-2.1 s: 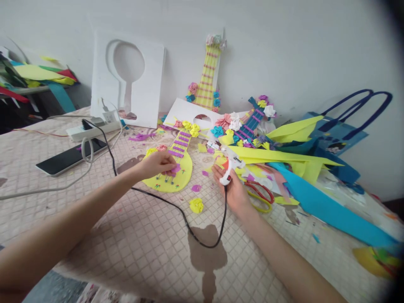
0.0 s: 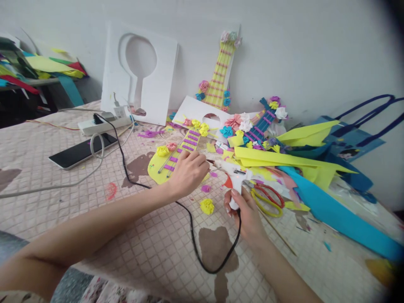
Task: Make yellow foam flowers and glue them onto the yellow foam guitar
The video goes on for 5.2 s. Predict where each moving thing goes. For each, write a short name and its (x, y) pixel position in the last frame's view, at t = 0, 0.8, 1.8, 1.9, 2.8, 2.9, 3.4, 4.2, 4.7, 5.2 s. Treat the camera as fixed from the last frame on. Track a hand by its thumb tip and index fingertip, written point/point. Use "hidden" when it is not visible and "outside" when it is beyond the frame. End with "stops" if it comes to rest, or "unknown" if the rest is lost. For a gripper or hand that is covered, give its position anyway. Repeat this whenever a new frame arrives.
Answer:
white hot glue gun: (235, 177) (248, 176) (247, 177) (247, 177) (250, 176) (250, 177) (251, 175) (257, 176) (254, 177) (252, 177)
left hand: (210, 168)/(204, 171) (219, 174)/(214, 175) (232, 166)/(227, 173) (233, 167)/(226, 174) (242, 173)/(236, 175) (241, 172)/(237, 175) (242, 176)/(235, 178) (205, 130)/(203, 131) (155, 121)/(152, 123) (155, 137)/(150, 131)
right hand: (232, 191)/(231, 195) (245, 189)/(240, 198) (244, 190)/(238, 196) (243, 191)/(239, 197) (246, 190)/(240, 193) (246, 190)/(239, 192) (247, 189)/(241, 193) (253, 186)/(247, 190) (248, 187)/(244, 191) (246, 188)/(242, 195)

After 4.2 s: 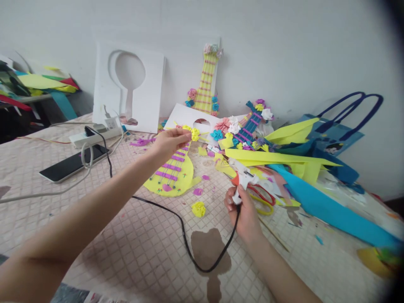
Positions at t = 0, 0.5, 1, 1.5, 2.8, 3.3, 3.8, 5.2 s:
left hand: (191, 136)/(190, 137) (145, 130)/(143, 132) (147, 146)/(142, 140) (142, 135)/(142, 134) (154, 136)/(153, 136) (145, 138)/(142, 134) unknown
right hand: (240, 186)/(235, 190) (236, 187)/(233, 192) (234, 188)/(231, 196) stops

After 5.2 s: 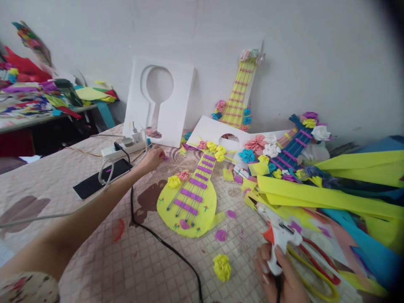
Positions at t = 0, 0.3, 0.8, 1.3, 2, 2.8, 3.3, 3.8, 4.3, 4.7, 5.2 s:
white hot glue gun: (281, 231) (282, 231) (281, 231) (283, 232) (281, 232) (283, 242) (281, 250) (277, 257) (275, 258) (271, 257) (272, 250)
crumpled purple scrap: hidden hidden hidden hidden (178, 150) (235, 230) (265, 278) (285, 277) (301, 291) (296, 284) (292, 277)
left hand: (163, 157)/(164, 157) (166, 150)/(164, 145) (172, 147)/(170, 144) (193, 146)/(191, 143) (180, 145)/(181, 147) (223, 209)/(231, 209) (249, 232)/(240, 225) (255, 235)/(262, 233) (269, 255)/(286, 253) (272, 246)/(277, 242) (256, 219)/(261, 220)
right hand: (274, 246)/(268, 262) (275, 245)/(270, 263) (275, 247)/(267, 262) (276, 246)/(268, 261) (274, 248)/(267, 263) (275, 265)/(271, 269) (271, 273)/(269, 266) (266, 273)/(264, 272) (265, 270)/(263, 269) (262, 271)/(258, 266) (264, 267)/(260, 264)

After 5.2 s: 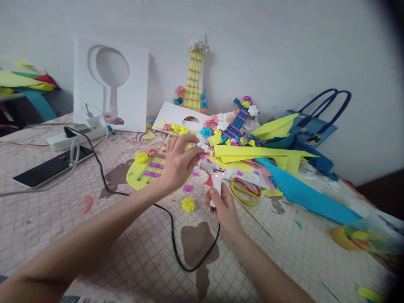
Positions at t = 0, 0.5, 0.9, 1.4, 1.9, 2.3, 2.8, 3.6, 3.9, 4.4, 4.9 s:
white hot glue gun: (217, 178) (214, 178) (213, 182) (213, 181) (196, 184) (194, 184) (191, 188) (194, 184) stops
crumpled purple scrap: (205, 156) (202, 161) (203, 166) (183, 150) (187, 161) (199, 169) (194, 166) (186, 162) (193, 164) (195, 166) (196, 167)
left hand: (199, 153)/(204, 154) (198, 158)/(202, 158) (204, 161)/(205, 168) (183, 149)/(184, 149) (186, 162)/(189, 161) (197, 168)/(201, 172) (195, 172)/(195, 180) (189, 163)/(189, 163) (194, 166)/(196, 169) (199, 171)/(200, 176) (197, 166)/(197, 168)
right hand: (211, 188)/(210, 190) (208, 191)/(208, 192) (207, 194)/(207, 192) (213, 195)/(210, 197) (204, 197)/(207, 194) stops

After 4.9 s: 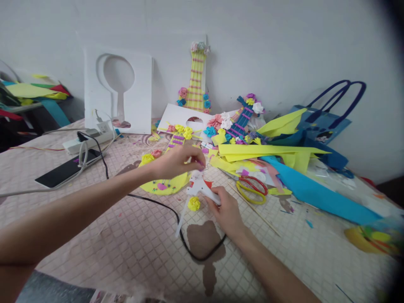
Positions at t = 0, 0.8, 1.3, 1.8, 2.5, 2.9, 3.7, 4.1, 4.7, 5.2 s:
white hot glue gun: (198, 185) (199, 182) (201, 181) (218, 174) (216, 172) (217, 174) (217, 173) (217, 173) (226, 169) (229, 169)
crumpled purple scrap: (200, 167) (134, 148) hidden hidden (134, 139) stops
left hand: (200, 166)/(201, 168) (139, 140)/(138, 143) (134, 133)/(131, 131) (137, 140)/(136, 145) (146, 152)/(144, 153) (141, 151)/(142, 154) (133, 147)/(133, 147) (138, 149)/(139, 150) (175, 186)/(177, 189) (179, 214)/(179, 223)
right hand: (207, 198)/(209, 194) (209, 196)/(211, 193) (209, 195)/(212, 193) (218, 185)/(220, 185) (216, 185)/(218, 196) (216, 185)/(217, 198) unknown

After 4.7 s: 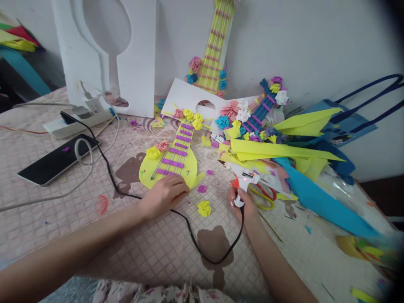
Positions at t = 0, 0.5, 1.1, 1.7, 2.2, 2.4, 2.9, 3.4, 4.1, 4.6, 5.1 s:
white hot glue gun: (244, 178) (246, 177) (246, 177) (243, 179) (219, 180) (207, 180) (194, 177) stops
small purple foam petal: (170, 188) (170, 188) (169, 185) (168, 182) (154, 175) (150, 175) (149, 177) (146, 176) (147, 181) (143, 180) (138, 176)
left hand: (188, 192)/(188, 194) (194, 228)/(193, 234) (173, 196)/(176, 196) (169, 181)/(165, 183) (152, 175)/(152, 173) (147, 176)/(145, 171) (144, 176)/(148, 170) (142, 174)/(143, 175) (145, 178)/(149, 181) (142, 179)/(146, 179) (137, 176)/(135, 171)

